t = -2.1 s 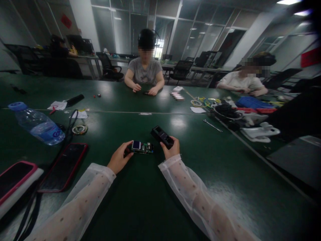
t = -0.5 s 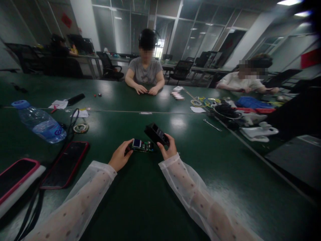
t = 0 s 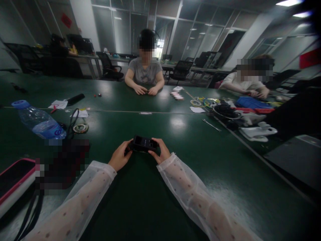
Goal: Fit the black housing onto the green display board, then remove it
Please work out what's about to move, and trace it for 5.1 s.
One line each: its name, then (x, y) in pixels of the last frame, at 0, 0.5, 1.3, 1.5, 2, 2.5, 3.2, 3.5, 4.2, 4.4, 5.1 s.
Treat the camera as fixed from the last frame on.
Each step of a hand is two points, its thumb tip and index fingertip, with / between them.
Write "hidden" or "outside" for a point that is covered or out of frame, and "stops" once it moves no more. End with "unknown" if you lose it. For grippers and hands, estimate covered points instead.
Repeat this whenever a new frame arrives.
black plastic housing: (145, 144) (144, 146) (144, 145) (144, 145) (149, 143) (162, 135) stops
right hand: (150, 151)/(152, 139) (149, 152)/(150, 139) (148, 153)/(150, 139) (148, 153)/(150, 140) (150, 150)/(154, 139) (163, 140)/(170, 134) (164, 141)/(172, 135) (164, 141)/(172, 135) (164, 140)/(172, 135) (164, 141)/(171, 135) (163, 142)/(169, 136)

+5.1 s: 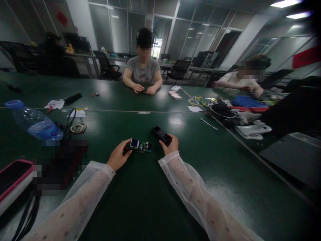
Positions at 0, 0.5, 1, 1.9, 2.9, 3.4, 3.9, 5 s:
black plastic housing: (161, 136) (153, 136) (146, 143) (142, 145) (142, 146) (143, 146) (147, 142) (160, 136)
right hand: (161, 141)/(167, 135) (156, 144)/(161, 134) (149, 149)/(152, 137) (146, 153)/(151, 137) (145, 154)/(146, 140) (146, 152)/(148, 141) (149, 149)/(153, 137) (160, 141)/(169, 133)

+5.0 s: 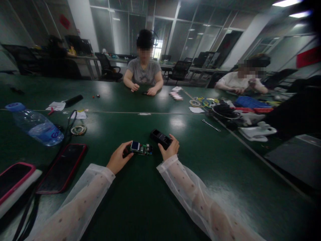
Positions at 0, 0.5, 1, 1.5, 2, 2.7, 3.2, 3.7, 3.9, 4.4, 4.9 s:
black plastic housing: (161, 139) (161, 139) (162, 138) (148, 142) (145, 147) (143, 148) (143, 149) (143, 149) (144, 148) (145, 147) (158, 138)
right hand: (161, 144)/(170, 135) (162, 144)/(169, 136) (161, 143)/(168, 137) (150, 151)/(155, 139) (148, 153)/(151, 141) (146, 155)/(149, 140) (146, 156)/(148, 143) (147, 156)/(149, 142) (147, 155)/(150, 141) (148, 154)/(150, 143) (159, 143)/(167, 137)

